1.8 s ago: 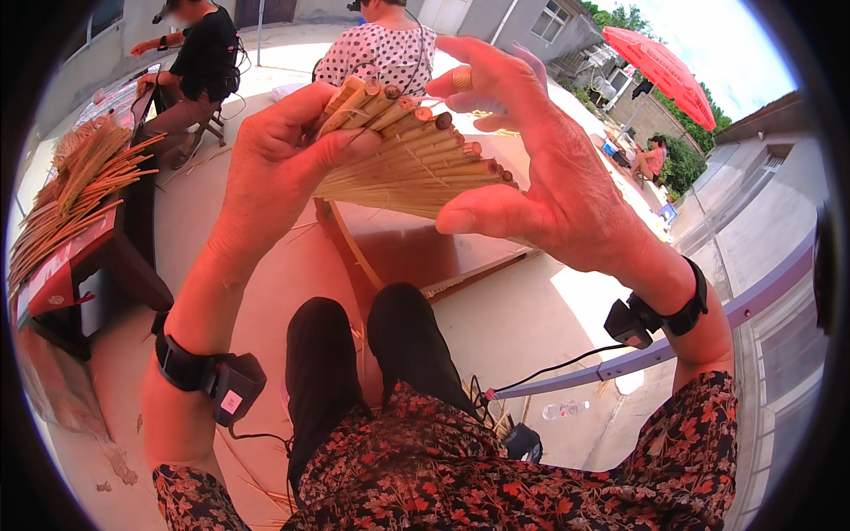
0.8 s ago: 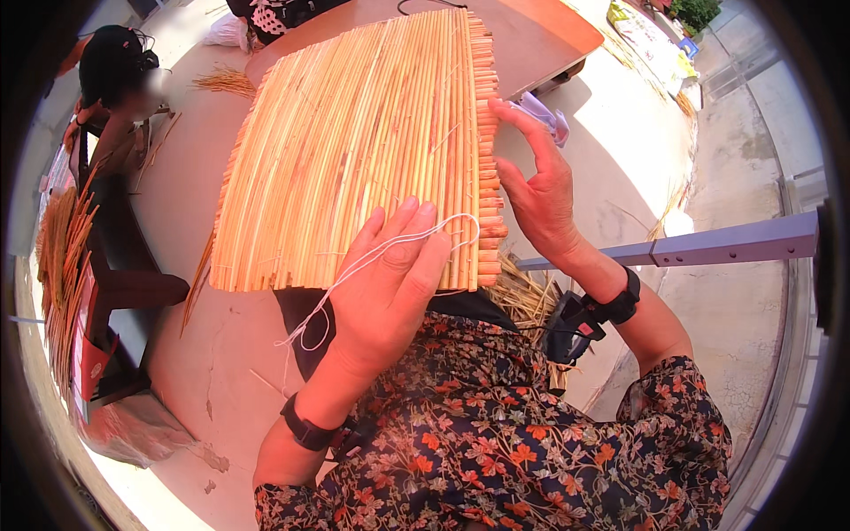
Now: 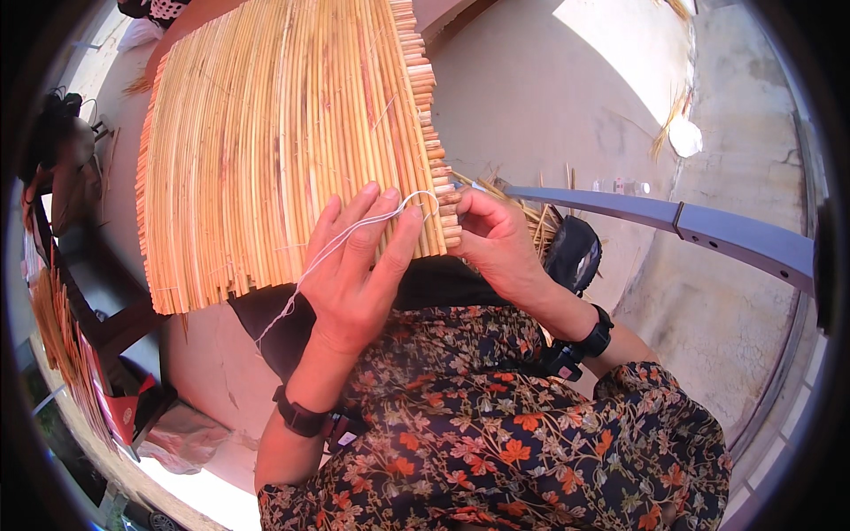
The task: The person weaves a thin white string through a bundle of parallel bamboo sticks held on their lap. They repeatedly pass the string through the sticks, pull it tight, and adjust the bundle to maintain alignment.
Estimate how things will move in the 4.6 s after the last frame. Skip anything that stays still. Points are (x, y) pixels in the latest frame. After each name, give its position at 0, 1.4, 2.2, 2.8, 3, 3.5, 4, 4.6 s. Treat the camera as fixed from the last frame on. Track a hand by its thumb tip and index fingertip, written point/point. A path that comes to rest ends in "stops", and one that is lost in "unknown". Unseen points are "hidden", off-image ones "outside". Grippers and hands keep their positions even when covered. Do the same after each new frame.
woven bamboo stick mat: (292, 146) (285, 134) (278, 153) (280, 160) (280, 160) (279, 156) (274, 159) (268, 157)
thin white string with needle: (339, 239) (345, 211) (360, 218) (348, 260) (372, 234) (394, 213) (439, 211) (431, 193)
small light blue thread snips: hidden (485, 185) (462, 210) (444, 229) (466, 213) (476, 214) (456, 196) (448, 209)
left hand: (400, 241)/(415, 210) (381, 228)/(397, 200) (347, 242)/(345, 200) (377, 298)/(369, 230) (380, 308)/(389, 262) (369, 246)/(370, 217) (361, 244)/(367, 215) (350, 242)/(365, 218)
right hand: (438, 234)/(428, 216) (491, 196)/(492, 196) (563, 283)/(567, 286) (452, 195)/(453, 204) (489, 191)/(490, 196) (480, 211)/(481, 217) (477, 169)/(472, 174) (465, 184)/(462, 188)

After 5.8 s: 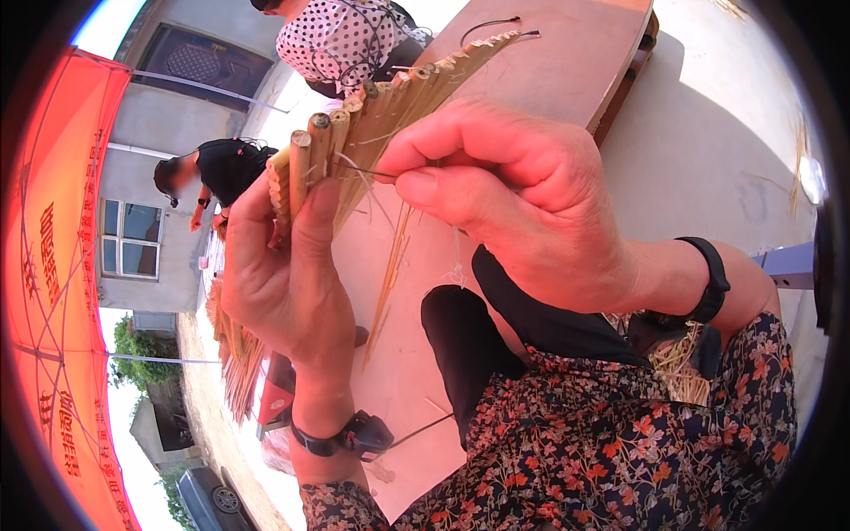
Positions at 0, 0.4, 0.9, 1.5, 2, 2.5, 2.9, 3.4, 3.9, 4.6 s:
woven bamboo stick mat: (365, 133) (362, 134) (458, 204) (472, 261) (472, 269) (471, 271) (472, 274) (474, 269) (471, 256) (478, 237)
thin white string with needle: (379, 206) (340, 174) (524, 305) hidden hidden hidden hidden (553, 380) (548, 366) (540, 349)
small light blue thread snips: hidden (468, 120) (554, 270) hidden hidden hidden (570, 369) (567, 381) (557, 364) hidden
left hand: (321, 186)/(289, 155) (319, 194)/(285, 162) (477, 304)/(464, 278) (516, 362)/(517, 358) (511, 379)/(520, 366) (514, 382)/(521, 368) (520, 384)/(533, 369) (527, 379)/(540, 359) (532, 362)/(545, 340) (546, 313)/(536, 312)
right hand: (421, 187)/(389, 170) (402, 188)/(362, 162) (531, 324)/(521, 316) (561, 357)/(559, 356) (560, 367)/(563, 365) (556, 360)/(557, 363) (569, 354)/(537, 315) (560, 346)/(538, 325) (566, 325)/(545, 306) (568, 302)/(558, 292)

